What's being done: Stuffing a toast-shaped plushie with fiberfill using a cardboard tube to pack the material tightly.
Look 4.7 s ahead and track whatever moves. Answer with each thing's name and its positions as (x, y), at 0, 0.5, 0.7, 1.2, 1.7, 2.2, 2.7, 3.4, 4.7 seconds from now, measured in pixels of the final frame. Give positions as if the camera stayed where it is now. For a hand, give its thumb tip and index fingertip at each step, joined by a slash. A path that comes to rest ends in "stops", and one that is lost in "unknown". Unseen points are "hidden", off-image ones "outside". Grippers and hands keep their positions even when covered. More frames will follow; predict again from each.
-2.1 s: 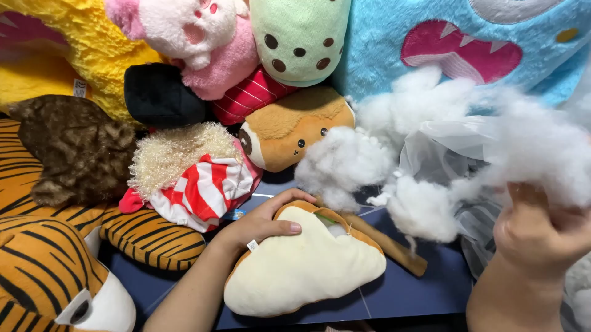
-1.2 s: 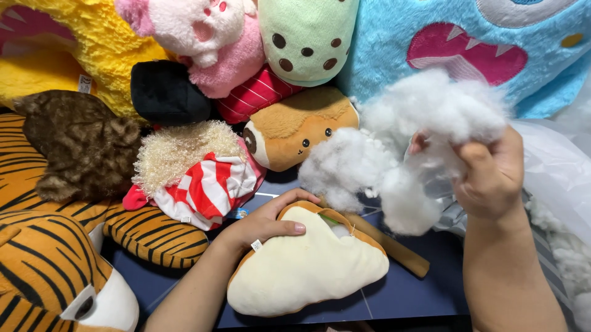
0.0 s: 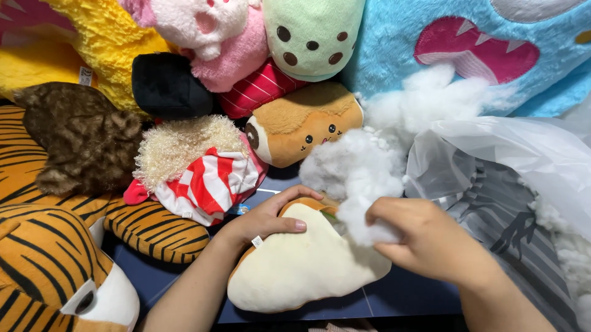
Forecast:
cream toast-shaped plushie: (307, 260) (298, 263) (300, 264) (291, 262) (292, 261) (297, 262) (306, 265) stops
handful of white fiberfill: (369, 218) (353, 218) (346, 218) (331, 218) (334, 225) hidden hidden hidden hidden
large clump of white fiberfill: (349, 165) (349, 165) (349, 165) (349, 165) (349, 165) (349, 165) (353, 162) (368, 181) (361, 179)
right hand: (375, 241)/(373, 226) (322, 243)/(337, 245) (334, 239)/(347, 237) (313, 293)/(312, 243) (330, 283)/(337, 242) (325, 297)/(345, 264) (337, 191)/(315, 166) (366, 174)/(361, 165) (376, 183)/(391, 166)

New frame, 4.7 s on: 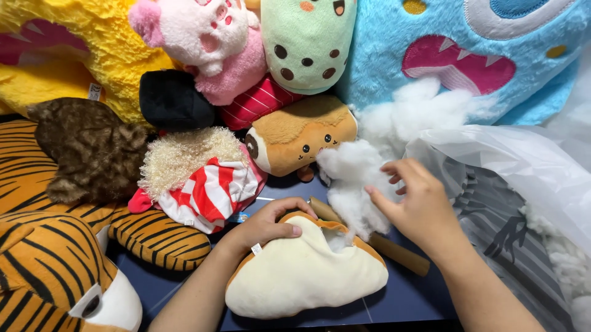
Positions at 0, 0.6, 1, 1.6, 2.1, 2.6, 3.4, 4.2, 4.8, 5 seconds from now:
large clump of white fiberfill: (356, 184) (350, 184) (350, 183) (353, 178) (365, 174) (365, 175) (367, 174) (364, 173) (368, 173) (370, 176)
right hand: (369, 188)/(383, 171) (362, 193)/(362, 190) (370, 193)/(357, 193) (358, 190)/(367, 183) (371, 166)/(381, 161) (360, 183)/(374, 156) (388, 162)/(389, 171) (347, 179)/(351, 142) (382, 164)/(363, 147) (351, 173)/(375, 111)

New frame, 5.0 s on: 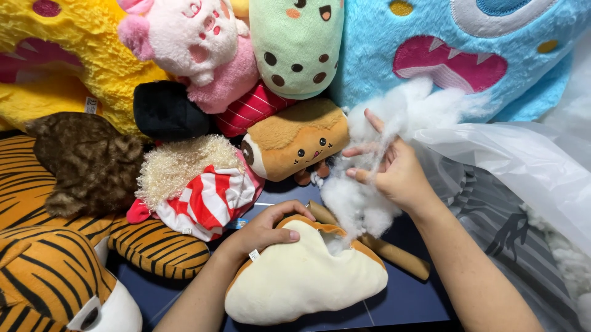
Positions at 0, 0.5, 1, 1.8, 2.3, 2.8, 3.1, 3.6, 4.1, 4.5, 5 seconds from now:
large clump of white fiberfill: (365, 177) (356, 175) (360, 175) (361, 176) (360, 179) (346, 185) (337, 183) (349, 187) (343, 186) (338, 187) (338, 187)
wispy tuft of white fiberfill: hidden hidden hidden hidden hidden hidden hidden hidden (370, 202) (444, 132) (369, 216)
left hand: (299, 235)/(312, 217) (299, 236)/(312, 218) (299, 235)/(312, 217) (299, 234)/(313, 216) (298, 236)/(312, 217) (298, 236)/(312, 216) (298, 235)/(313, 216) (297, 237)/(308, 187) (298, 232)/(312, 193) (297, 224)/(310, 194) (297, 232)/(307, 200)
right hand: (346, 175)/(368, 112) (357, 159)/(338, 155) (373, 161)/(350, 148) (371, 166)/(358, 164) (346, 177)/(344, 156) (373, 142)/(363, 133) (358, 214)/(358, 186) (392, 193)/(373, 172) (390, 206)/(362, 201) (484, 148)/(499, 154) (392, 231)/(382, 225)

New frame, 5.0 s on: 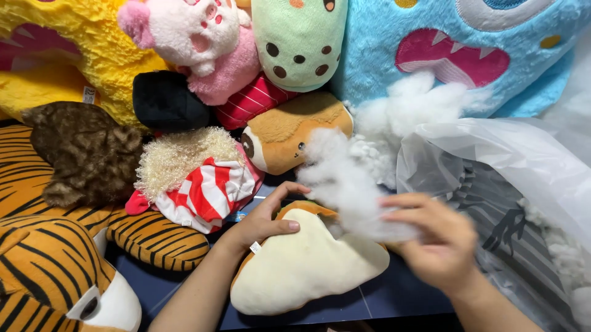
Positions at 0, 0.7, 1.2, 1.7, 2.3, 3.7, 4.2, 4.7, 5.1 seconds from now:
cream toast-shaped plushie: (306, 262) (293, 266) (292, 269) (291, 269) (292, 269) (300, 273) (299, 272) (297, 277) (290, 274)
brown cardboard tube: (379, 237) (379, 237) (379, 237) (379, 237) (379, 237) (375, 234) (443, 284) (391, 265) (364, 254)
wispy tuft of white fiberfill: (371, 210) (329, 225) (333, 229) (331, 229) hidden hidden hidden hidden hidden
left hand: (298, 226)/(309, 194) (301, 236)/(308, 199) (305, 242)/(312, 207) (301, 236)/(309, 210) (299, 235)/(310, 213) (291, 246)/(315, 210) (290, 243)/(318, 213) (290, 250)/(322, 217) (294, 245)/(311, 217)
right hand: (394, 225)/(384, 219) (317, 274)/(320, 247) (319, 290)/(324, 257) (315, 277)/(326, 238) (308, 281)/(330, 232) (391, 266)/(387, 239) (477, 317)/(471, 281) (405, 285)/(401, 257) (392, 275)/(381, 257)

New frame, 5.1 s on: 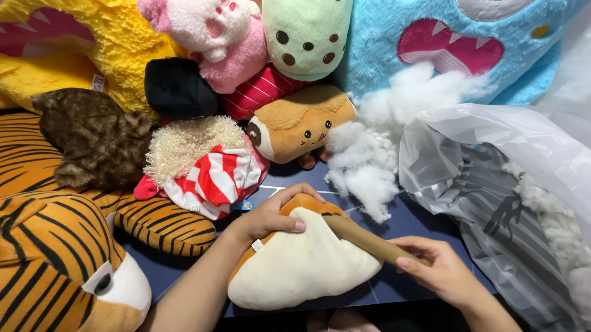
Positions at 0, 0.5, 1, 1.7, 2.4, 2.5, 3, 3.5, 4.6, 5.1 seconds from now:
cream toast-shaped plushie: (301, 256) (304, 254) (306, 255) (305, 257) (306, 253) (305, 252) (303, 255) (300, 255) (317, 239) (320, 250)
brown cardboard tube: (369, 242) (453, 237) (440, 241) (430, 216) (410, 246) (403, 248) (372, 245) (389, 251) (394, 227) (393, 232)
left hand: (305, 227)/(320, 203) (301, 225)/(322, 195) (302, 225)/(324, 195) (299, 225)/(323, 202) (300, 220)/(322, 196) (301, 220)/(321, 195) (302, 222)/(328, 199) (303, 223)/(323, 205) (297, 186)/(311, 188) (310, 225)/(331, 190)
right hand: (397, 261)/(386, 245) (485, 270)/(486, 237) (480, 273)/(473, 241) (456, 251)/(456, 220) (438, 274)/(434, 246) (435, 277)/(429, 248) (395, 267)/(389, 242) (424, 267)/(411, 249) (414, 247)/(423, 231) (415, 252)/(413, 225)

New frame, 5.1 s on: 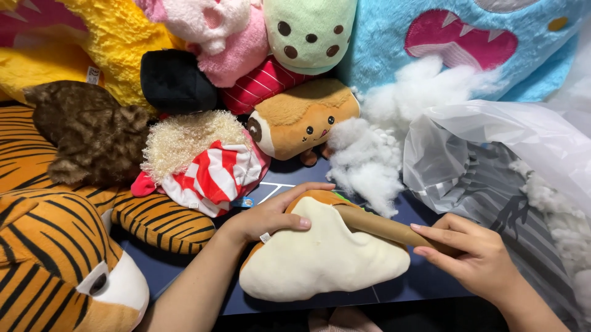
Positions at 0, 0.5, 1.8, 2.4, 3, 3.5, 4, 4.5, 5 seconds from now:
cream toast-shaped plushie: (320, 250) (313, 264) (309, 266) (323, 230) (318, 230) (322, 219) (323, 228) (325, 233) (322, 238)
brown cardboard tube: (395, 231) (375, 219) (384, 226) (418, 217) (399, 227) (439, 239) (445, 239) (407, 216) (394, 234)
left hand: (310, 224)/(333, 187) (313, 217)/(331, 216) (309, 196)/(322, 187) (311, 226)/(314, 164) (322, 216)/(292, 155) (312, 215)/(306, 152) (311, 225)/(309, 201) (318, 238)/(316, 200) (314, 238)/(316, 211)
right hand: (418, 253)/(416, 224) (392, 231)/(378, 210) (404, 236)/(396, 217) (445, 237)/(446, 216) (411, 241)/(406, 232) (463, 258)/(458, 250) (467, 263)/(452, 241) (397, 219)/(396, 215) (381, 240)/(384, 240)

